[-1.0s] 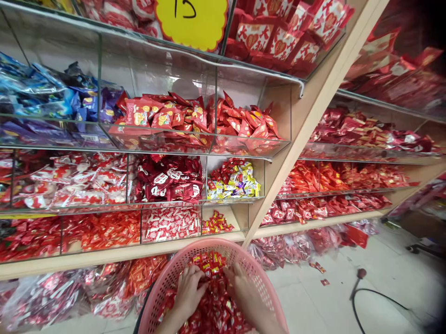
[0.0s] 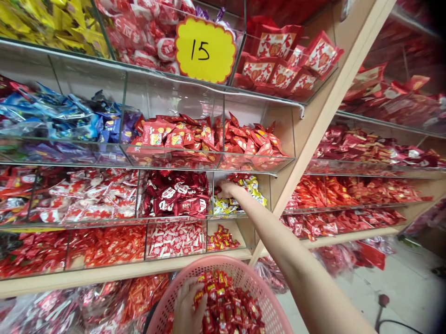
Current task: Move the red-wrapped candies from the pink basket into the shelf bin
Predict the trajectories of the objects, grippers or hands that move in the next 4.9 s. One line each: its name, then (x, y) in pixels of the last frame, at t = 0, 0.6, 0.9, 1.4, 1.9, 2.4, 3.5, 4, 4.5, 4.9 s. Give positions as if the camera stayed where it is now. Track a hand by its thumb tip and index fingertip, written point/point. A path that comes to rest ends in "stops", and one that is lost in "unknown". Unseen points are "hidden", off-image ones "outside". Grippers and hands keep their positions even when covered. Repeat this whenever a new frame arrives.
handful of red-wrapped candies: hidden hidden hidden hidden (227, 185) (229, 263) (225, 275) (219, 282) (219, 287) (211, 290)
left hand: (205, 295)/(206, 288) (199, 294)/(203, 289) (200, 295)/(203, 289) (198, 295)/(203, 290) (204, 290)/(208, 286) (231, 277)/(220, 254) (202, 278)/(203, 278) (205, 283)/(204, 284) (205, 295)/(205, 299) (195, 297)/(195, 305)
right hand: (217, 195)/(218, 188) (215, 191)/(216, 185) (216, 190)/(218, 185) (214, 188)/(217, 185) (227, 177)/(226, 182) (231, 258)/(228, 265) (221, 271)/(225, 284) (212, 281)/(214, 297) (217, 286)/(212, 296) (216, 287)/(210, 287)

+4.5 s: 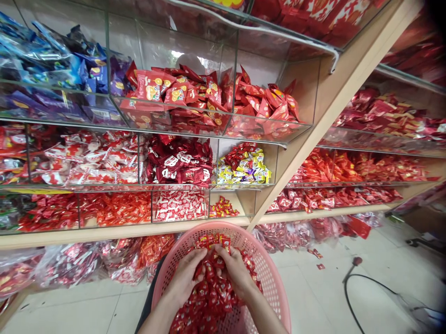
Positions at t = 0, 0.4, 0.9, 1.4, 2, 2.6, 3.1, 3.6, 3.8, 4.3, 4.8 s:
left hand: (206, 251)/(207, 253) (197, 252)/(197, 258) (184, 267)/(182, 276) (194, 258)/(192, 270) (215, 274)/(214, 279) (188, 264)/(182, 274) (190, 268)/(187, 277) (191, 272)/(187, 282) (192, 257)/(192, 267) (191, 256)/(201, 247) (218, 280)/(217, 259)
right hand: (217, 244)/(213, 252) (216, 245)/(211, 245) (217, 250)/(213, 255) (221, 248)/(210, 250) (209, 265)/(204, 257) (226, 256)/(224, 261) (214, 258)/(211, 260) (216, 259)/(212, 259) (209, 260)/(205, 259) (197, 272)/(198, 256) (216, 274)/(209, 282)

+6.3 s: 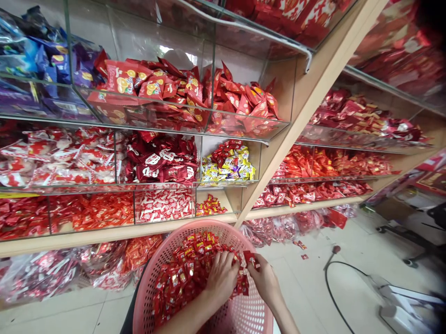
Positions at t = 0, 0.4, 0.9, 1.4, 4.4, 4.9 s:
small red-wrapped candy: (249, 258) (251, 259) (242, 253) hidden hidden hidden
left hand: (236, 271)/(241, 266) (235, 266)/(240, 254) (232, 263)/(237, 247) (218, 254)/(224, 250) unknown
right hand: (249, 262)/(246, 257) (251, 263)/(247, 257) (239, 254)/(236, 255) (232, 251)/(230, 254) (193, 162)/(196, 160) (190, 155)/(192, 155)

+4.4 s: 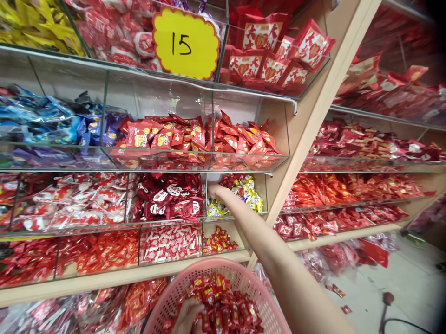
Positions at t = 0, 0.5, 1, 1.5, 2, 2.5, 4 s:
handful of red-wrapped candies: hidden hidden (227, 185) (226, 260) (220, 282) (212, 288) hidden
right hand: (201, 193)/(203, 191) (198, 187)/(199, 187) (218, 186)/(218, 190) (230, 264)/(227, 268) (232, 268)/(221, 266) (221, 286)/(222, 266) (212, 300)/(210, 288)

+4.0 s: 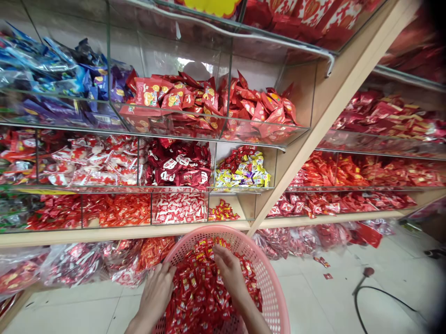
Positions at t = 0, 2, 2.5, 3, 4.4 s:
handful of red-wrapped candies: (233, 158) (231, 154) (228, 154) (226, 157) (214, 242)
right hand: (215, 253)/(213, 245) (224, 159)/(226, 158) (219, 157)/(224, 155) (221, 154)/(222, 149) (221, 247)/(219, 234)

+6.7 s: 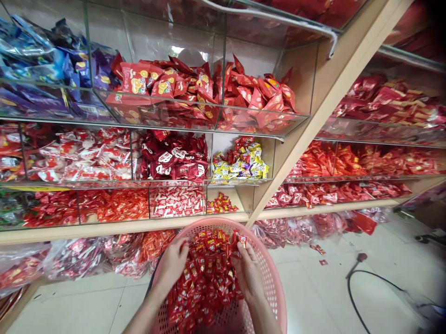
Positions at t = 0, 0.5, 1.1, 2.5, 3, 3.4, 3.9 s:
handful of red-wrapped candies: (238, 243) (229, 245) (223, 247) hidden hidden hidden hidden
left hand: (191, 245)/(193, 241) (178, 258)/(181, 255) (179, 258)/(179, 249) (207, 258)/(206, 255) (216, 252)/(215, 247) (226, 255)/(227, 251) (223, 254)/(224, 249)
right hand: (239, 245)/(240, 243) (228, 247)/(229, 243) (220, 250)/(224, 248) (212, 264)/(211, 254) (236, 254)/(237, 246) (235, 256)/(235, 257) (237, 257)/(236, 254)

